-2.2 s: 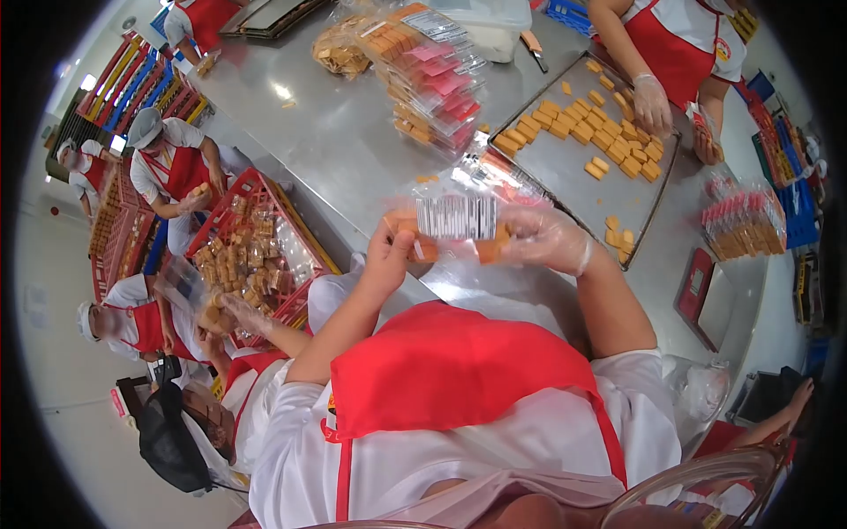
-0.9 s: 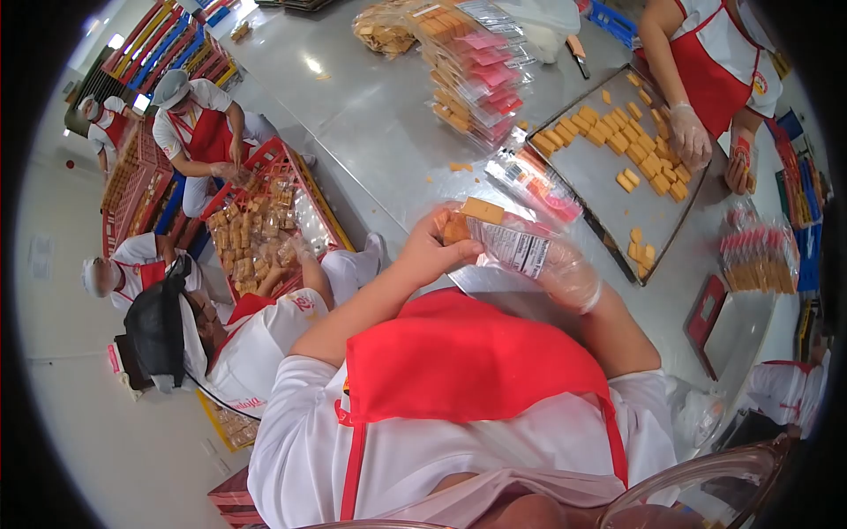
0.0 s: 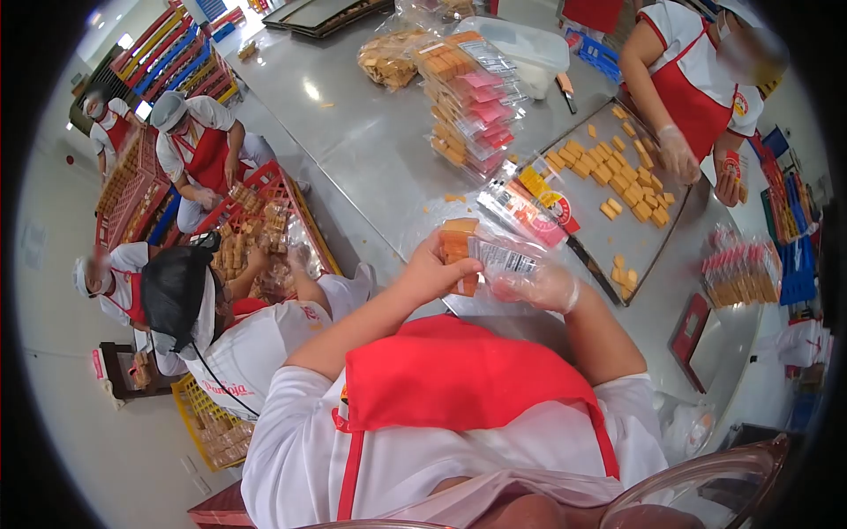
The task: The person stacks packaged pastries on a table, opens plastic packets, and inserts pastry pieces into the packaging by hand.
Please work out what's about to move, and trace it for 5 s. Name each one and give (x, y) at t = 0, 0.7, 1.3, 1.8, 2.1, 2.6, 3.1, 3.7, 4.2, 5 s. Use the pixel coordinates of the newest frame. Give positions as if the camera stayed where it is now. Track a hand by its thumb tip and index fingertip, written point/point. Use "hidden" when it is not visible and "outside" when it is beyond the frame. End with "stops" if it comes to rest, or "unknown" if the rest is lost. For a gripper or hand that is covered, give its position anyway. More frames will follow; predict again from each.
clear plastic pastry packet with printed label: (490, 259) (479, 277) (471, 244) (417, 212) (421, 212) (417, 206) (418, 210) (453, 200) (453, 216) (472, 230)
small stack of golden pastry pieces: (458, 233) (438, 269) (433, 210) hidden hidden hidden hidden hidden hidden hidden
small stack of golden pastry pieces: hidden hidden hidden (582, 163) (592, 161) (583, 172) (589, 180) (531, 199) (519, 228) (459, 242)
left hand: (473, 261)/(472, 233) (469, 249)/(475, 237) (448, 233)/(435, 196) (397, 207)/(422, 193) (401, 207)/(425, 200) (397, 204)/(419, 197) (398, 210)/(420, 202) (442, 223)/(390, 173) (436, 238)/(407, 175) (429, 216)/(459, 205)
right hand: (502, 275)/(483, 248) (497, 288)/(473, 273) (510, 270)/(487, 253) (581, 170)/(588, 175) (589, 167)/(592, 172) (580, 172)/(587, 166) (589, 182)/(591, 167) (532, 215)/(537, 179) (525, 249)/(520, 204) (481, 282)/(467, 246)

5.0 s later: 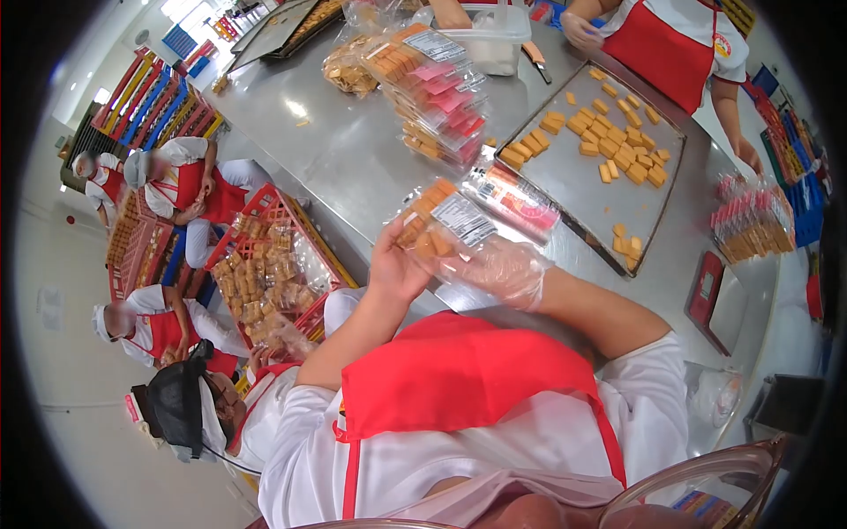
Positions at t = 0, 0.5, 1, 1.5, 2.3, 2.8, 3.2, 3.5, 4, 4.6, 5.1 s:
clear plastic pastry packet with printed label: (447, 227) (446, 218) (440, 225) (432, 217) (412, 208) (413, 213) stops
small stack of golden pastry pieces: (435, 242) (438, 243) (424, 252) (424, 246) (405, 233) stops
small stack of golden pastry pieces: hidden hidden hidden hidden (559, 167) (540, 151) (547, 157) (571, 157) (569, 141) (534, 159) (560, 147)
left hand: (401, 221)/(433, 203) (402, 222)/(429, 200) (392, 217)/(419, 200) (409, 227)/(420, 210) (391, 216)/(404, 198) stops
right hand: (465, 279)/(445, 244) (452, 259)/(441, 230) (442, 269)/(426, 237) (441, 255)/(433, 233) (559, 168)/(560, 162) (536, 153)/(542, 144) (552, 158)/(552, 147) (568, 164)/(576, 150) (575, 145)/(570, 136) (532, 164)/(535, 148) (557, 154)/(565, 135)

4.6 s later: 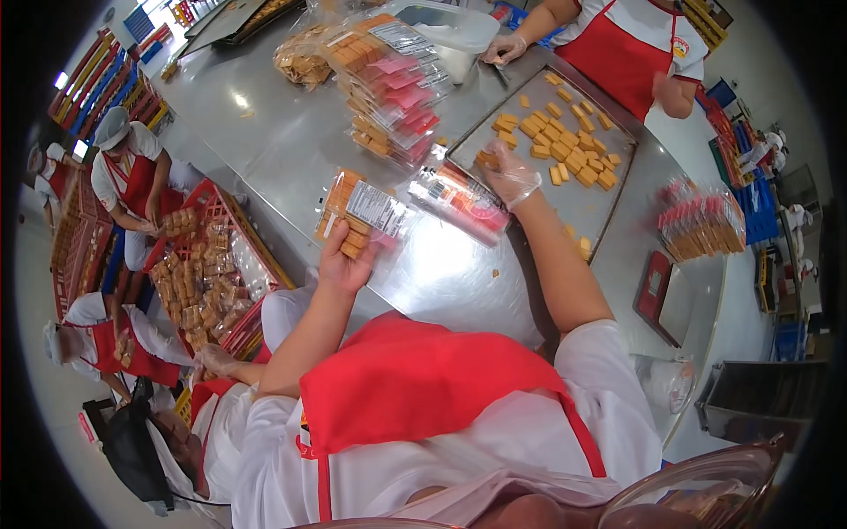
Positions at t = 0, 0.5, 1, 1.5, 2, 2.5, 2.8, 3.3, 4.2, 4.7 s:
clear plastic pastry packet with printed label: (364, 216) (364, 214) (365, 216) (406, 237) (404, 248) (398, 257) (399, 260) (399, 257) (397, 267) (400, 266)
small stack of golden pastry pieces: (355, 241) (354, 241) (353, 241) (396, 258) (395, 257) (389, 264) (390, 264) (387, 266) hidden hidden
small stack of golden pastry pieces: (487, 160) (515, 149) (546, 154) (493, 170) (427, 206) (421, 215) stops
left hand: (340, 224)/(353, 203) (343, 223)/(355, 202) (344, 226)/(358, 203) (397, 237)/(399, 220) (385, 218)/(381, 198) (401, 224)/(399, 214) (402, 224)/(399, 216) (376, 206)/(373, 203) (408, 237)/(398, 231) (408, 226)/(399, 226)
right hand: (485, 165)/(489, 149) (512, 156)/(520, 137) (555, 158)/(538, 139) (502, 175)/(496, 156) (431, 215)/(433, 193) (419, 224)/(427, 205) (416, 225)/(427, 206) (419, 224)/(425, 208) (425, 226)/(417, 203) (425, 225)/(419, 203)

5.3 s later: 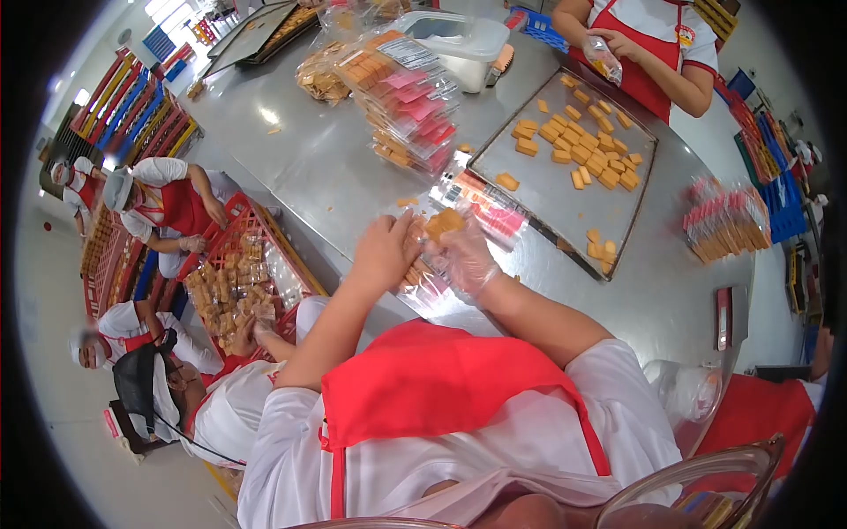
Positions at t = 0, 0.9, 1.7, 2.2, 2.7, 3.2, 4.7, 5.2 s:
clear plastic pastry packet with printed label: (421, 268) (380, 291) (321, 256) (302, 288) (313, 278) (302, 266) (390, 246) (414, 259)
small stack of golden pastry pieces: hidden (392, 306) hidden hidden hidden hidden (404, 269) (426, 289)
small stack of golden pastry pieces: (445, 225) (545, 170) (422, 248) (444, 269) (448, 252) (446, 255) (455, 225) (411, 229)
left hand: (416, 246)/(406, 212) (361, 292)/(373, 277) (277, 251)/(299, 234) (253, 254)/(271, 246) (254, 268)/(281, 232) (257, 249)/(269, 230) (347, 254)/(353, 216) (364, 257)/(401, 228)
right hand: (445, 235)/(455, 208) (544, 185)/(550, 156) (464, 272)/(447, 260) (470, 291)/(462, 271) (463, 279)/(481, 266) (461, 279)/(479, 269) (464, 256)/(448, 216) (463, 252)/(435, 215)

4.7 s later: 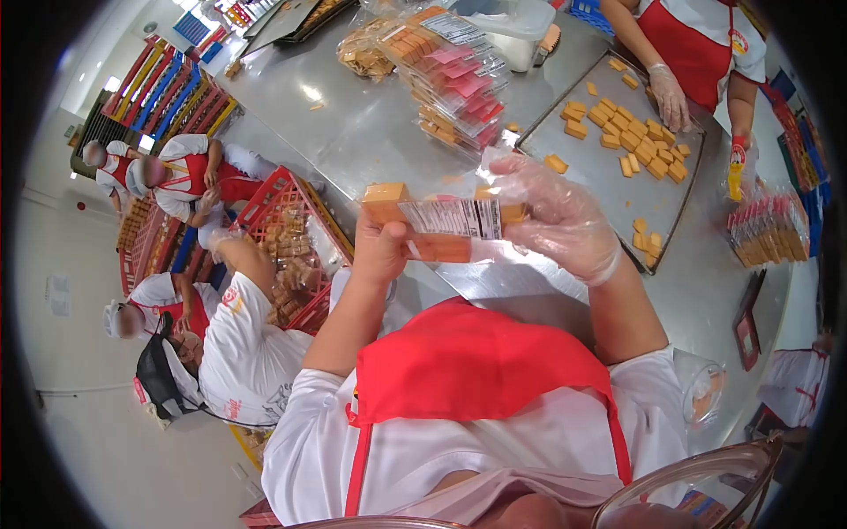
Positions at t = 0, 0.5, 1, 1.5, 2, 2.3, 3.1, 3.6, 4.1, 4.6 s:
clear plastic pastry packet with printed label: (434, 225) (458, 239) (457, 253) (391, 260) (387, 269) (389, 267) (416, 242) (468, 312) (438, 260) (424, 237)
small stack of golden pastry pieces: (447, 249) (469, 271) (468, 281) hidden hidden hidden hidden hidden hidden hidden
small stack of golden pastry pieces: (503, 206) (456, 208) (444, 230) (360, 240) (348, 254) (351, 253) (395, 235) hidden hidden hidden
small stack of golden pastry pieces: hidden hidden hidden hidden hidden hidden (568, 166) (475, 206) (493, 213) (498, 234)
left hand: (389, 231)/(397, 192) (407, 235)/(446, 206) (436, 279)/(435, 220) (347, 266)/(359, 235) (337, 277)/(353, 239) (340, 272)/(356, 239) (382, 263)/(380, 228) (441, 316)/(454, 281) (413, 281)/(416, 246) (402, 264)/(397, 225)
right hand: (511, 240)/(496, 197) (510, 235)/(483, 195) (501, 273)/(485, 234) (643, 139)/(642, 136) (615, 179)/(615, 175) (613, 172)/(614, 168) (583, 168)/(581, 160) (489, 215)/(488, 199) (500, 224)/(505, 206) (518, 243)/(515, 224)

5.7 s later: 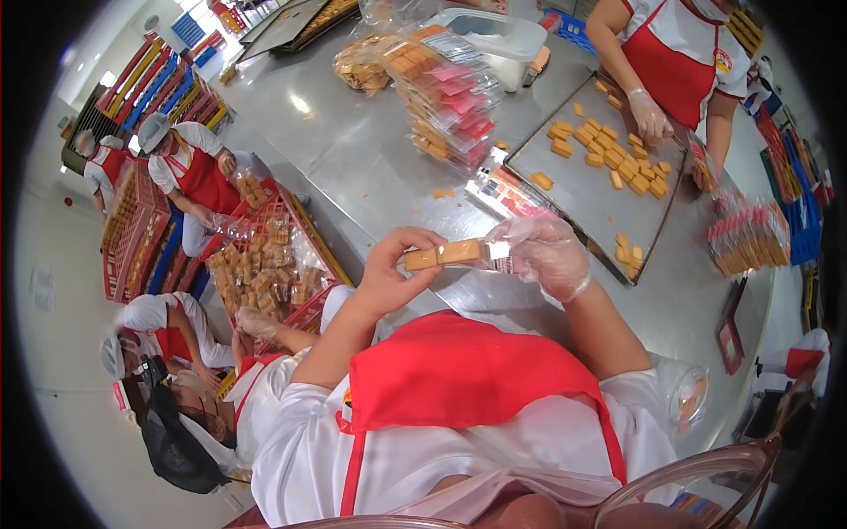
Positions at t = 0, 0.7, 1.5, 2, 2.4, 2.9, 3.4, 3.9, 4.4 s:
clear plastic pastry packet with printed label: (458, 255) (477, 269) (467, 277) (455, 280) (458, 278) (465, 267) (445, 269) (445, 262) (587, 200)
small stack of golden pastry pieces: hidden hidden hidden hidden (469, 299) (464, 292) (459, 286) (455, 283) hidden
left hand: (440, 270)/(433, 241) (451, 281)/(453, 270) (451, 288)/(446, 275) (440, 283)/(431, 267) (435, 274)/(429, 258) (431, 277)/(435, 264) (431, 266)/(427, 239) (425, 251)/(423, 230) (408, 210)/(401, 191)
right hand: (517, 246)/(503, 242) (492, 261)/(485, 267) (484, 263)/(475, 259) (481, 270)/(470, 254) (467, 284)/(459, 252) (481, 269)/(470, 255) (485, 261)/(465, 242) (474, 249)/(461, 241) (638, 225)/(606, 214)

